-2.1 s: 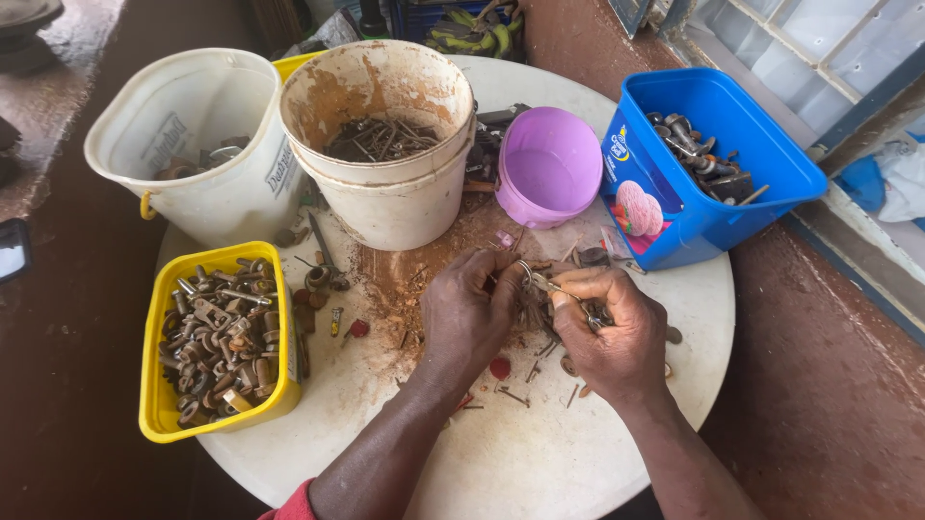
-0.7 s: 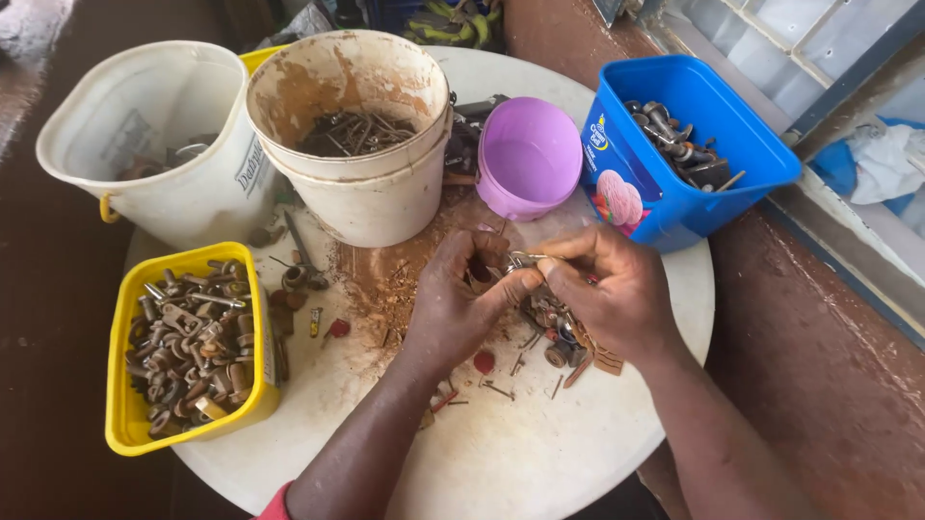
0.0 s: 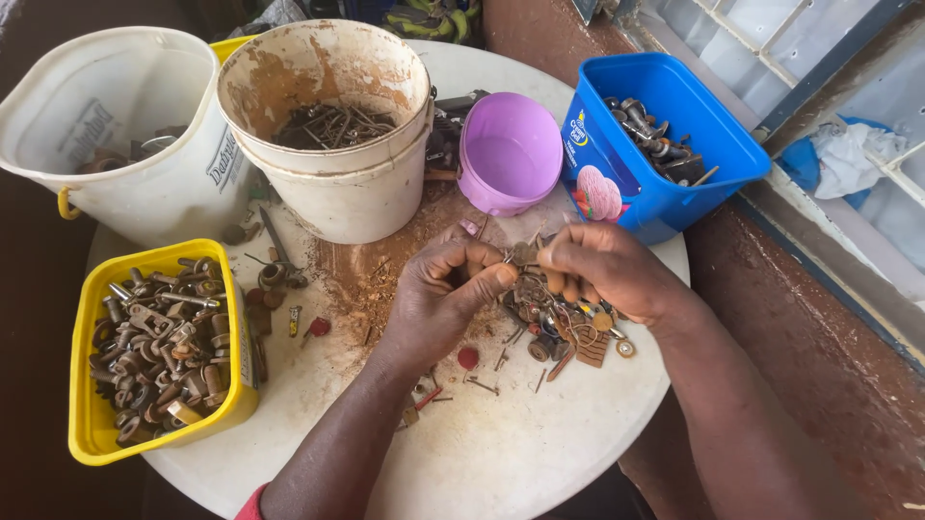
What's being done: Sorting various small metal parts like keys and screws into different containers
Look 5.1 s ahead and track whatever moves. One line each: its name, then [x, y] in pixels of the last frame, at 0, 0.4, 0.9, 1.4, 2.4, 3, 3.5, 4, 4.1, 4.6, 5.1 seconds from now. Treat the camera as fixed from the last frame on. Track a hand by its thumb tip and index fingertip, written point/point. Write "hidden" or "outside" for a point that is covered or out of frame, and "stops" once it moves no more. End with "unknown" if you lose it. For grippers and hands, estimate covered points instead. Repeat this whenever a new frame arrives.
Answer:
large bunch of keys on a ring: [520, 269] [501, 269] [483, 279] [471, 281] hidden [406, 389] [408, 383] [431, 385] [432, 384] [455, 388] [470, 398]
small bunch of rusty keys: hidden hidden [552, 267] [525, 268] [532, 246] [532, 319] [511, 328] [509, 340] [511, 338] [523, 350] [510, 354]
left hand: [512, 272]/[503, 273] [488, 252]/[479, 265] [467, 240]/[466, 266] [474, 252]/[472, 270] [437, 257]/[457, 265] [372, 354]/[416, 342] [395, 356]/[410, 328] [408, 369]/[429, 351] [412, 374]/[430, 346] [428, 375]/[451, 364] [443, 386]/[470, 382]
right hand: [549, 255]/[546, 266] [569, 287]/[567, 279] [560, 232]/[548, 227] [497, 270]/[491, 248] [531, 256]/[505, 203] [534, 314]/[495, 294] [514, 317]/[490, 301] [513, 329]/[484, 302] [521, 331]/[488, 300] [515, 353]/[499, 323] [507, 359]/[487, 336]

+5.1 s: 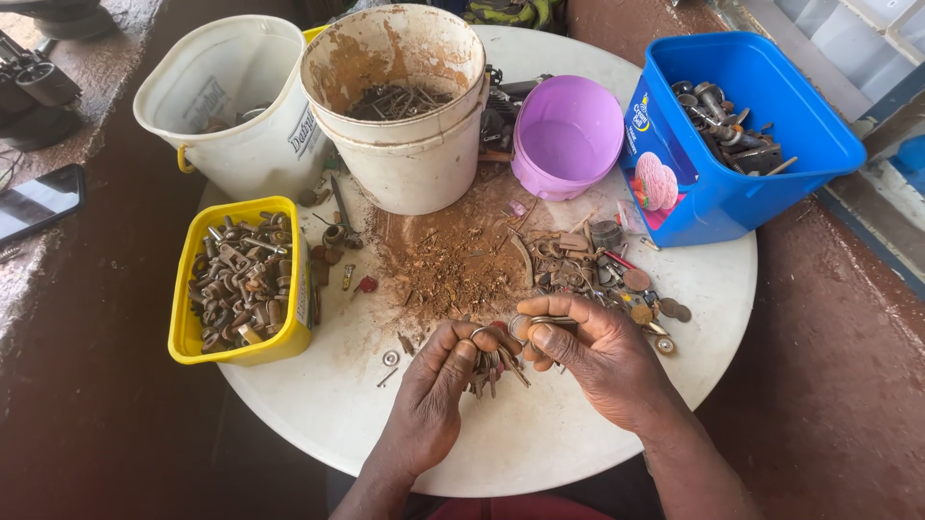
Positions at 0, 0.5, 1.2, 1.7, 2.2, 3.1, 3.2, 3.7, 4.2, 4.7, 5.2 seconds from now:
large bunch of keys on a ring: [491, 361] [490, 370] [496, 374] [485, 396] [462, 354] [469, 360] [466, 359] [490, 357] [492, 363] [402, 354] [391, 363]
small bunch of rusty keys: [539, 329] [535, 336] [536, 354] [526, 369] [503, 338] [493, 336] [491, 335] [526, 334] [517, 326] hidden hidden
left hand: [467, 345]/[494, 348] [471, 344]/[488, 348] [478, 346]/[494, 350] [481, 352]/[490, 365] [483, 375]/[469, 345] [472, 369]/[479, 383] [466, 368]/[467, 383] [463, 369]/[473, 368] [472, 388]/[484, 378] [345, 330]/[368, 327] [361, 327]/[380, 332]
right hand: [535, 333]/[520, 309] [533, 340]/[517, 318] [528, 354]/[511, 336] [515, 367]/[500, 355] [494, 346]/[483, 330] [485, 343]/[475, 329] [482, 341]/[471, 327] [507, 342]/[497, 332] [495, 339]/[486, 336] [537, 339]/[528, 323] [556, 286]/[555, 266]

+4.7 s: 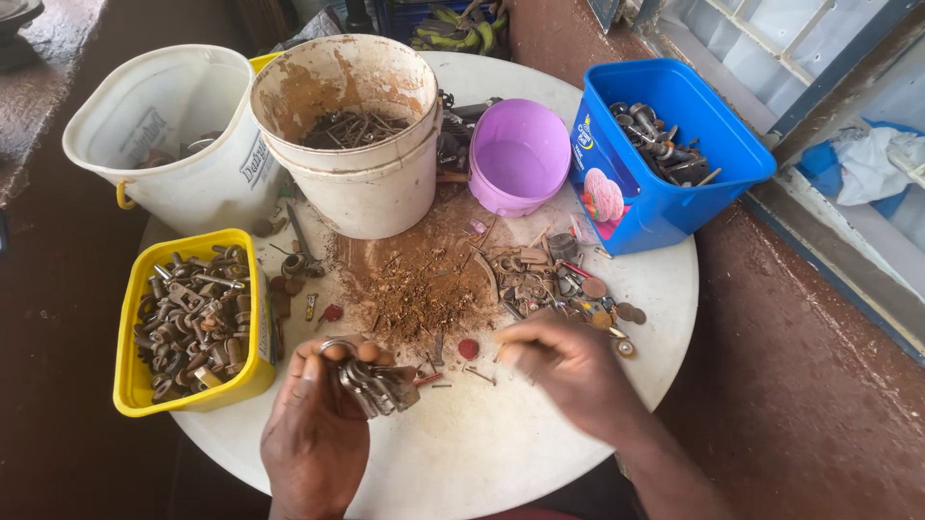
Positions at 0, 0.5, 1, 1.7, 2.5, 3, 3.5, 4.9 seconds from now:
large bunch of keys on a ring: [373, 384] [362, 394] [365, 392] [387, 394] [375, 400] [397, 387] [392, 393] [399, 374]
left hand: [312, 366]/[335, 360] [328, 360]/[348, 363] [335, 355]/[356, 361] [363, 355]/[384, 350] [356, 362]/[373, 359] [375, 360]/[391, 350] [370, 363]/[391, 356] [354, 351]/[397, 332]
right hand: [506, 356]/[497, 340] [520, 301]/[517, 281] [519, 304]/[509, 286] [491, 347]/[497, 328] [561, 274]/[546, 282] [611, 273]/[606, 264] [611, 265]/[585, 251] [598, 265]/[588, 265]

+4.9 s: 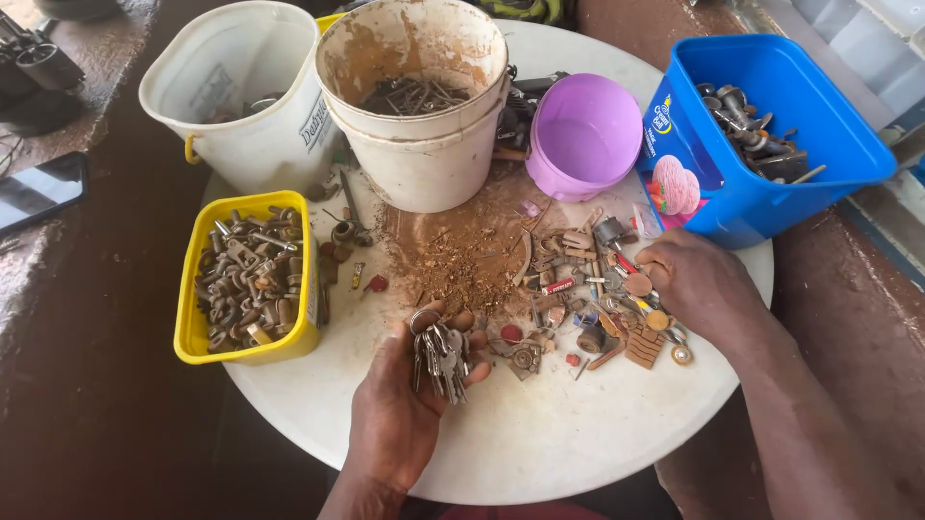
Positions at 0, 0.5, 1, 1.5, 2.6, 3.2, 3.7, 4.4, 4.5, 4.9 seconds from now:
large bunch of keys on a ring: [441, 355] [433, 367] [431, 371] [429, 370] [451, 379] [462, 389] [462, 389] [448, 388] stops
left hand: [399, 327]/[442, 312] [434, 349]/[438, 320] [431, 349]/[434, 327] [430, 347]/[433, 327] [455, 358]/[459, 335] [468, 367]/[468, 344] [468, 367]/[471, 340] [453, 365]/[455, 339] [453, 364]/[455, 339] [446, 363]/[449, 335]
right hand: [657, 264]/[645, 263] [678, 289]/[671, 292] [666, 278]/[661, 273] [628, 287]/[629, 287] [607, 279]/[606, 267] [619, 272]/[619, 261] [673, 266]/[670, 269] [680, 282]/[673, 276] [680, 282]/[672, 277] [678, 291]/[670, 277]

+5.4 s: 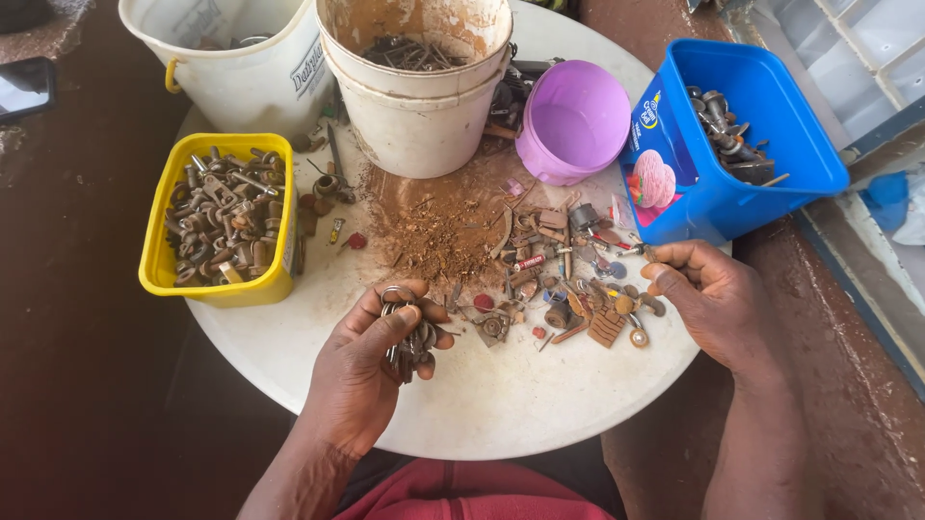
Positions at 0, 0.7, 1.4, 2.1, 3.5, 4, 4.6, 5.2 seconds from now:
large bunch of keys on a ring: [409, 338] [404, 336] [402, 336] [423, 331] [483, 320] [484, 314] stops
left hand: [415, 315]/[422, 291] [407, 313]/[415, 290] [405, 313]/[415, 290] [411, 294]/[441, 284] [484, 314]/[479, 282] stops
right hand: [651, 271]/[646, 263] [653, 267]/[647, 258] [650, 273]/[642, 258] [655, 270]/[648, 232] [513, 316]/[529, 315] [511, 316]/[523, 318] [507, 315]/[511, 316] [507, 328]/[506, 335]

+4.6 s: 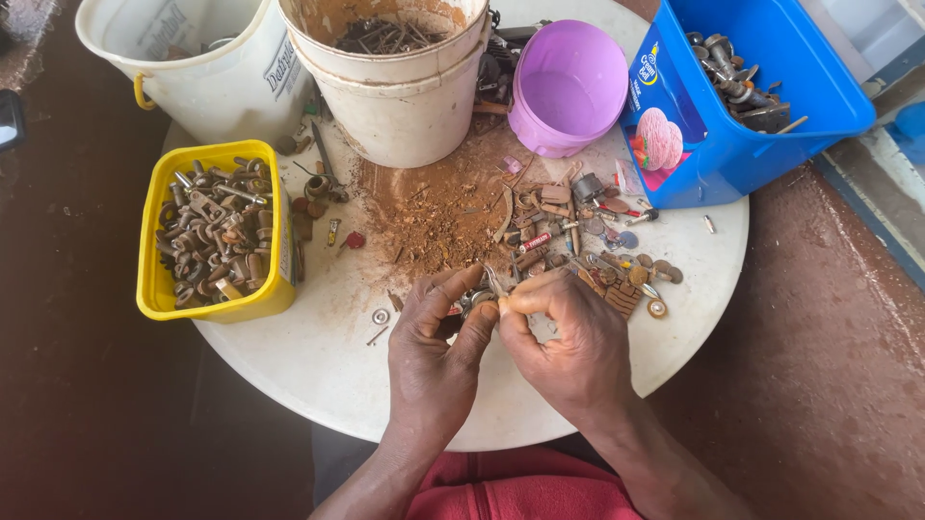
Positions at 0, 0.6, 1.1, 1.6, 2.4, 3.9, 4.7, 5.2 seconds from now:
large bunch of keys on a ring: [480, 298] [484, 299] [505, 329] [498, 335] [499, 319] [447, 337] [455, 333] [476, 334]
flat silver key: [500, 290] [500, 300] [524, 292] [506, 297] [511, 292] hidden hidden hidden
left hand: [490, 308]/[481, 270] [488, 306]/[481, 275] [493, 324]/[496, 307] [491, 318]/[496, 321] [495, 326]/[496, 321] [428, 319]/[447, 333] [425, 315]/[460, 315] [463, 326]/[484, 295]
right hand: [511, 303]/[515, 305] [511, 317]/[511, 325] [530, 298]/[547, 296] [517, 304]/[530, 308] [521, 297]/[537, 301] [605, 260]/[595, 244] [655, 204]/[641, 188] [570, 285]/[554, 270]

